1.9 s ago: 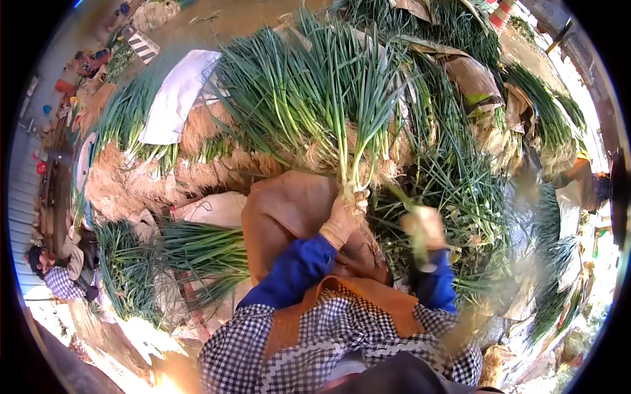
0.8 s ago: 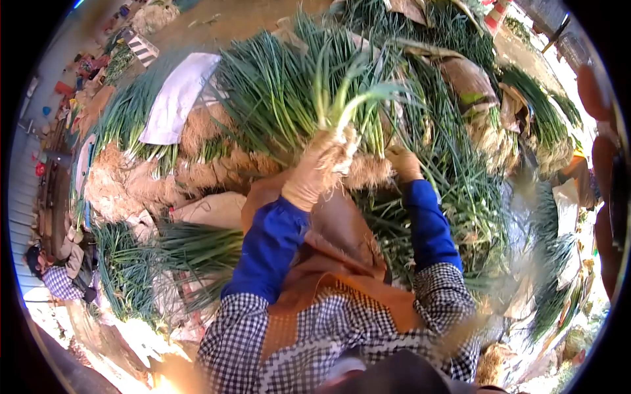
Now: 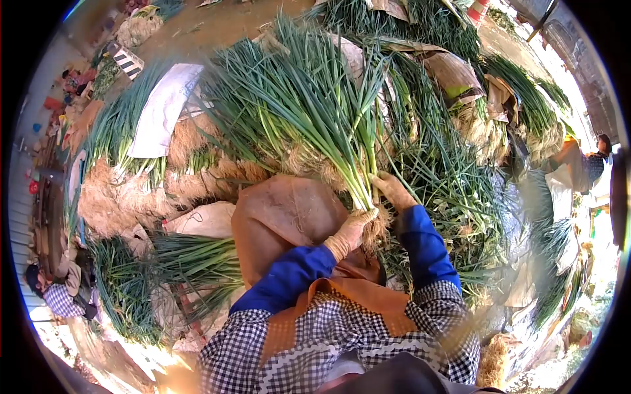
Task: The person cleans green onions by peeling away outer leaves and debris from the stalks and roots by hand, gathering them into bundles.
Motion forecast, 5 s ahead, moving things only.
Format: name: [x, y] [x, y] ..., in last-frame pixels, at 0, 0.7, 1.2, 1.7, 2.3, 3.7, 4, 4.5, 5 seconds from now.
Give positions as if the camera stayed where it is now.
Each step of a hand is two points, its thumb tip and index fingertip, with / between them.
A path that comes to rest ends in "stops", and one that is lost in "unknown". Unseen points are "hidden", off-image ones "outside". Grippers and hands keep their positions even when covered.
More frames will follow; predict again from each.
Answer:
large bunch of green onions: [343, 153] [337, 146] [337, 142] [337, 141] [341, 154] [336, 144] [341, 144] [337, 147] [334, 141]
left hand: [375, 211]/[379, 208] [356, 199]/[362, 197] [350, 195]/[359, 194] [346, 199]/[358, 200] [371, 210]/[373, 204] [346, 193]/[356, 191] [354, 195]/[362, 191] [353, 197]/[360, 195] [339, 192]/[352, 200]
right hand: [371, 177]/[368, 179] [437, 204]/[434, 211] [373, 216]/[374, 218] [374, 149]/[363, 150] [370, 158]/[378, 161] [408, 217]/[400, 221] [442, 199]/[446, 195] [401, 203]/[403, 206] [363, 177]/[350, 170]

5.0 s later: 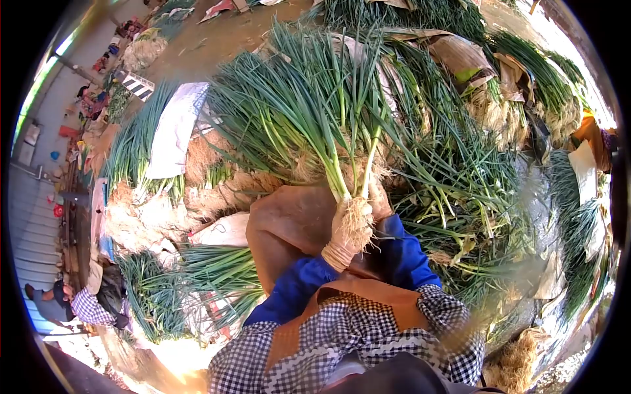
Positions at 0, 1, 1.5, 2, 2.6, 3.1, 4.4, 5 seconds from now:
large bunch of green onions: [335, 146] [341, 153] [339, 154] [349, 152] [348, 158] [346, 153] [275, 140] [301, 156]
left hand: [345, 197]/[358, 205] [364, 202]/[368, 196] [369, 207]/[371, 201] [379, 208]/[377, 199] [381, 215]/[382, 206] [374, 211]/[382, 203] [334, 178]/[336, 167] [351, 204]/[359, 197]
right hand: [370, 179]/[357, 173] [381, 216]/[389, 227] [375, 187]/[367, 185] [378, 192]/[374, 190] [383, 189]/[380, 194] [402, 173]/[407, 162] [387, 115]/[386, 121] [360, 164]/[358, 166]

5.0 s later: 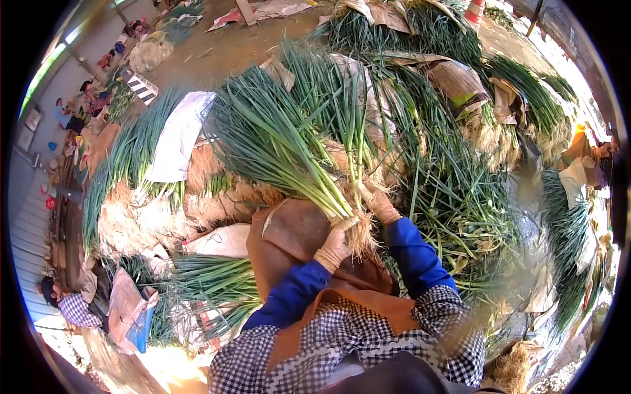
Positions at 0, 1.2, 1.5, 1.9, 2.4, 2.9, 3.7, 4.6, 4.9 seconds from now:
large bunch of green onions: [306, 171] [316, 178] [316, 174] [311, 172] [315, 170] [315, 174] [313, 170] [312, 166] [317, 168]
left hand: [352, 218]/[359, 213] [369, 223]/[372, 217] [360, 219]/[367, 213] [360, 222]/[366, 215] [354, 208]/[359, 203] [363, 217]/[364, 211] [359, 216]/[364, 208] [346, 206]/[356, 200] [349, 209]/[357, 203]
right hand: [362, 182]/[358, 183] [373, 192]/[382, 199] [450, 220]/[451, 223] [383, 173]/[373, 170] [417, 244]/[422, 248] [371, 197]/[378, 203] [371, 190]/[371, 184] [402, 256]/[401, 255] [390, 197]/[390, 199]

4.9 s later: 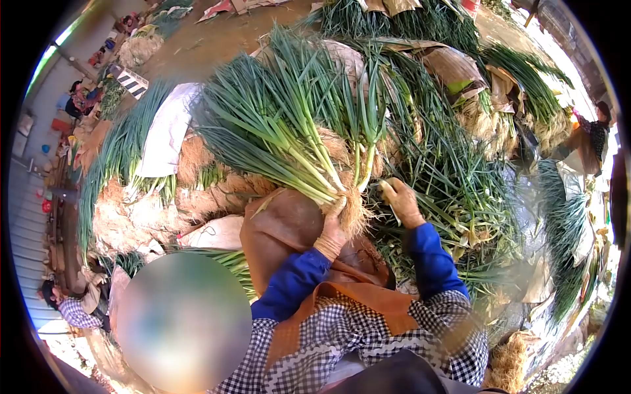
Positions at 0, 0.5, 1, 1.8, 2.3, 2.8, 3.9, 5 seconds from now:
large bunch of green onions: [309, 157] [306, 160] [304, 161] [317, 162] [310, 166] [295, 159] [272, 190] [264, 207]
left hand: [343, 198]/[351, 192] [345, 203]/[354, 196] [346, 203]/[358, 198] [357, 209]/[367, 202] [344, 217]/[354, 204] [319, 216]/[337, 200] [297, 266]/[301, 237] [285, 283]/[293, 257]
right hand: [385, 185]/[385, 188] [360, 186]/[356, 186] [382, 231]/[390, 234] [401, 194]/[396, 187] [352, 195]/[352, 183] [415, 205]/[409, 223] [303, 196]/[306, 190] [298, 155]/[296, 152]

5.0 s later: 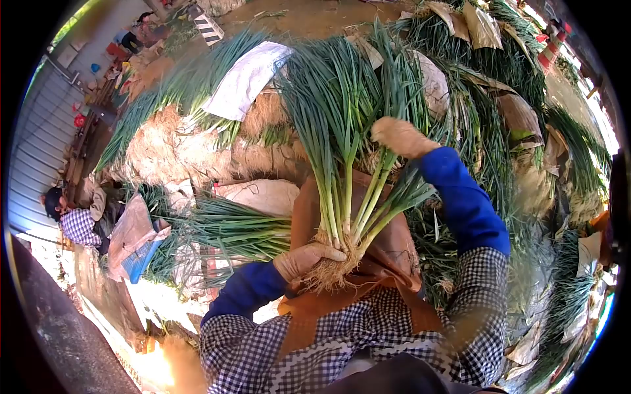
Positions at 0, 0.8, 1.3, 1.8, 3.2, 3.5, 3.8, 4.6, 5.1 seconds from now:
large bunch of green onions: [347, 177] [193, 60] [138, 186] [130, 278] hidden hidden hidden hidden hidden
pale woven sack: [259, 196] [259, 196] [259, 196] [259, 196] [259, 269] [263, 273] [240, 270] [250, 207] [250, 207]
pile of cleaned green onions: [242, 230] [242, 230] [242, 230] [242, 230] [242, 230] [233, 261] [218, 263] [224, 259] [217, 249]
left hand: [343, 255]/[356, 233] [70, 146]/[106, 86] [68, 214]/[74, 194] [124, 276]/[124, 268] [264, 327]/[261, 333] [248, 327]/[249, 329] [205, 326]/[202, 325] [271, 295]/[261, 298] [277, 251]/[274, 242]
right hand: [386, 143]/[384, 140] [212, 161]/[193, 124] [393, 154]/[394, 168] [431, 164]/[430, 169] [276, 186]/[277, 175] [278, 184]/[279, 175] [267, 192]/[273, 188] [281, 258]/[282, 255] [298, 229]/[300, 230]

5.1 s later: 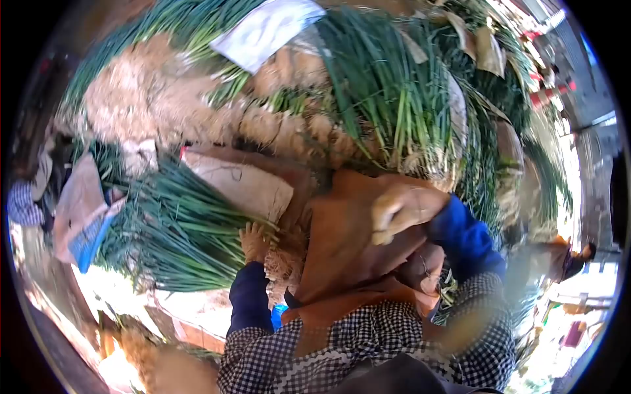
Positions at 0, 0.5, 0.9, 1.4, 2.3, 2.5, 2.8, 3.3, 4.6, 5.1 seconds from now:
pile of cleaned green onions: [192, 234] [209, 234] stops
small bunch of thin green onions: hidden hidden [460, 141] [444, 169] [439, 181] [436, 173] [440, 170] [432, 166] [423, 153] [382, 138]
left hand: [266, 237]/[262, 227] [347, 172]/[347, 161] [428, 191]/[429, 184] [441, 224]/[439, 224] [435, 221]/[433, 222] [431, 208]/[432, 211] [434, 209]/[437, 210] [421, 208]/[426, 201] [424, 193]/[431, 202] [405, 175]/[411, 187]
right hand: [387, 237]/[381, 236] [402, 152]/[417, 148] [464, 146]/[463, 150] [441, 190]/[437, 182] [443, 185]/[445, 186] [481, 225]/[477, 231] [470, 239]/[469, 238] [456, 219]/[453, 230] [467, 224]/[470, 223] [462, 155]/[461, 154]

